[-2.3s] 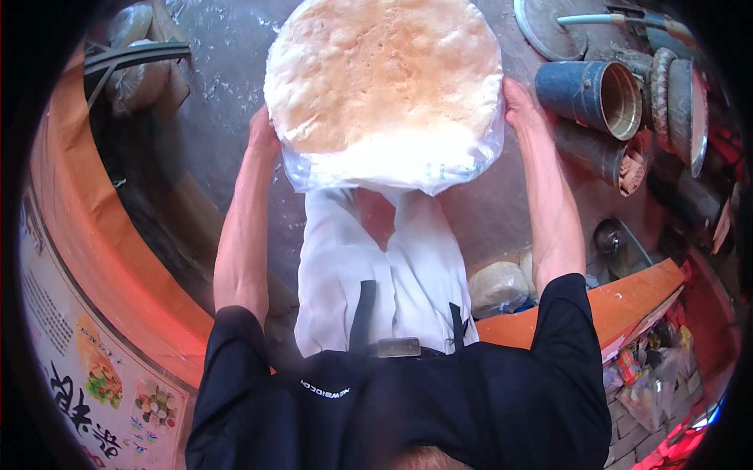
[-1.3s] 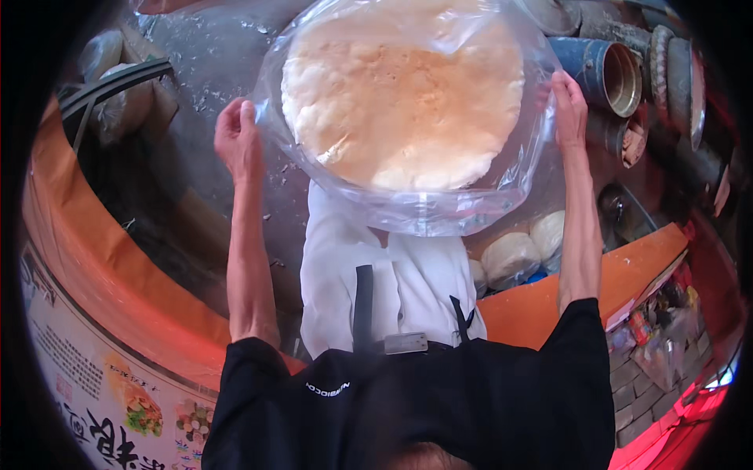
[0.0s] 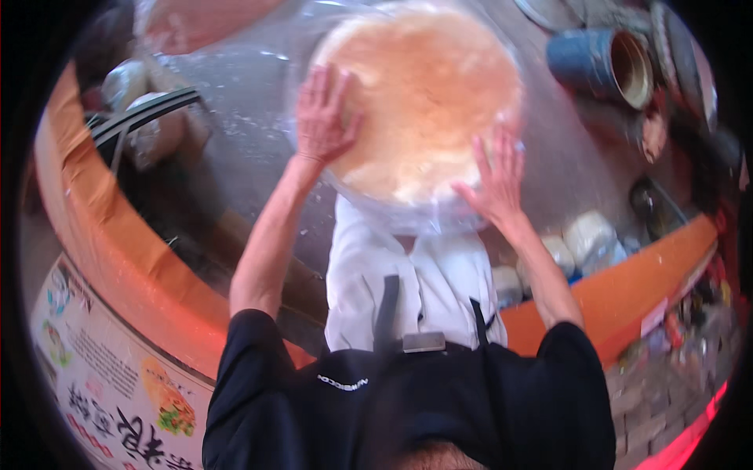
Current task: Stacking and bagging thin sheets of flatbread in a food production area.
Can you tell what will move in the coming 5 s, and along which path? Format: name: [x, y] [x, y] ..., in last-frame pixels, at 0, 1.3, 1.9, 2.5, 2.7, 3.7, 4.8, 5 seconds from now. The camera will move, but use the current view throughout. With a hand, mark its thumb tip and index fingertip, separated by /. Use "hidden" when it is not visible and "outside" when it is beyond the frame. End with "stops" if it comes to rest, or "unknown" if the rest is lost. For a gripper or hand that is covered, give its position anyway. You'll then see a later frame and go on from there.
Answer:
clear plastic bag: [409, 211] [474, 263] hidden hidden hidden hidden hidden hidden
white and red plastic sack: [200, 21] [200, 44] [455, 122] [421, 110] [422, 106] [402, 84] stops
right hand: [458, 186]/[477, 138] [348, 228]/[399, 156] [467, 210]/[477, 197] [489, 265]/[496, 259] [477, 294]/[475, 288] [493, 320]/[490, 319] [622, 289]/[617, 286] [654, 270]/[651, 269]

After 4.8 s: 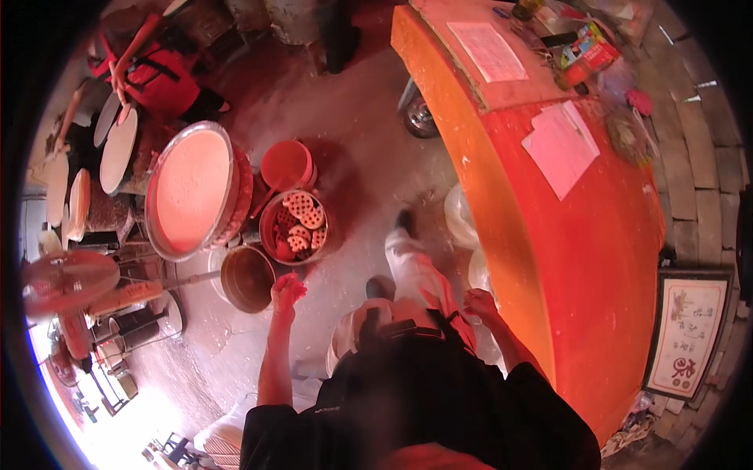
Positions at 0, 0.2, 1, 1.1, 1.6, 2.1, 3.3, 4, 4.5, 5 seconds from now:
thin stack of flatbreads: hidden hidden hidden hidden outside outside outside outside outside [347, 5]
left hand: [293, 278]/[296, 276] [294, 238]/[295, 239] [319, 42]/[318, 43] [323, 23]/[323, 24] outside outside outside outside outside outside
right hand: [467, 292]/[464, 296] [448, 226]/[450, 225] outside [409, 6]/[414, 3] [405, 0]/[413, 0] outside outside outside outside outside

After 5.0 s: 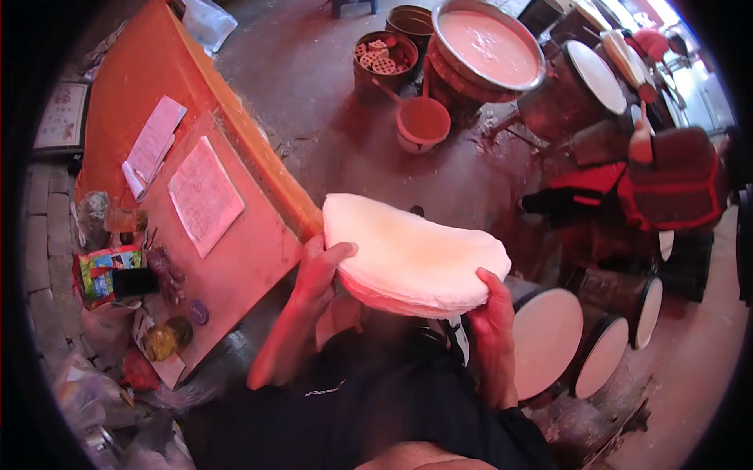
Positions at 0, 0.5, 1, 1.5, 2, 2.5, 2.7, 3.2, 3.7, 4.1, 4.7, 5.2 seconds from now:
thin stack of flatbreads: [412, 258] [398, 147] [326, 56] [302, 7] outside outside outside outside outside [622, 23] [618, 62] [618, 62]
single flatbread sheet: hidden hidden hidden hidden hidden hidden hidden [599, 54] [599, 54] [599, 54] [599, 54] [583, 90]
left hand: [351, 247]/[355, 230] [343, 115]/[341, 113] [271, 20]/[276, 24] outside outside outside outside outside outside outside [605, 23]/[606, 26] [572, 18]/[572, 19]
right hand: [482, 270]/[473, 255] [456, 97]/[448, 101] outside/[355, 9] outside outside outside outside outside outside outside/[634, 5] [599, 40]/[599, 44] [575, 73]/[569, 76]

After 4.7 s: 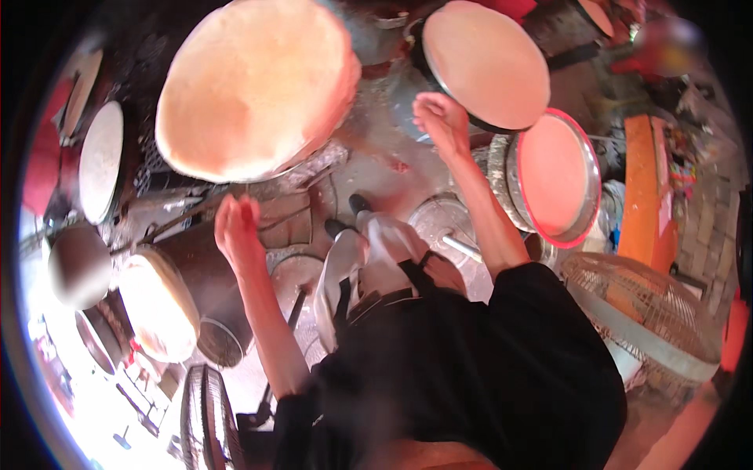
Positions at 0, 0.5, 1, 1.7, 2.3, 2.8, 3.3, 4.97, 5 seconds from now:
thick stack of flatbreads: [335, 112] [335, 112] [335, 112] [335, 112] [335, 112] [335, 112] [335, 112] [260, 118] [262, 118]
single flatbread sheet: [486, 65] [480, 68] [479, 77] [492, 53] [269, 22] [241, 97] [250, 108] [246, 94] [248, 95]
wooden stick: [376, 153] [376, 153] [376, 153] [376, 153] [376, 153] [367, 143] [356, 133] hidden hidden
left hand: [232, 206]/[233, 196] [279, 257]/[279, 256] [283, 247]/[285, 248] [290, 254]/[293, 253] [284, 257]/[287, 254] [274, 228]/[279, 222] [290, 182]/[308, 175] [149, 163]/[169, 139] [148, 159]/[166, 138]
right hand: [416, 106]/[417, 100] [542, 84]/[547, 87] [541, 64]/[544, 64] [546, 32]/[552, 34] [273, 70]/[275, 66] [277, 156]/[263, 144] [361, 143]/[374, 155] [368, 47]/[330, 56] [369, 49]/[331, 58]

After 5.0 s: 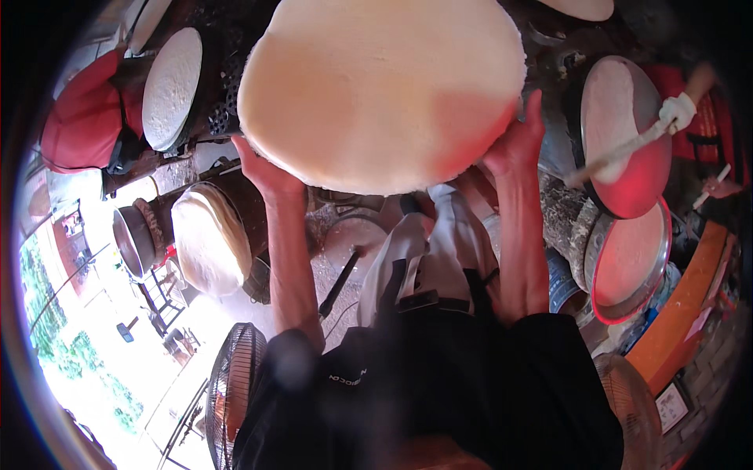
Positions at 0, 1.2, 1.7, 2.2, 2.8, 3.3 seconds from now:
thick stack of flatbreads: [381, 100] [430, 100] [390, 187] [412, 269] [350, 337] [303, 358]
single flatbread sheet: [381, 89] [343, 180] [329, 295] [365, 366] [317, 415] [257, 410]
left hand: [235, 134]/[260, 104] [191, 190]/[208, 171] [303, 345]/[304, 321] [360, 390]/[358, 376] [329, 435]/[323, 425] [277, 431]/[272, 423]
right hand: [540, 94]/[489, 77] [565, 109]/[531, 64] [319, 207]/[318, 228] [331, 345]/[339, 347] [283, 405]/[294, 407] [226, 403]/[236, 402]

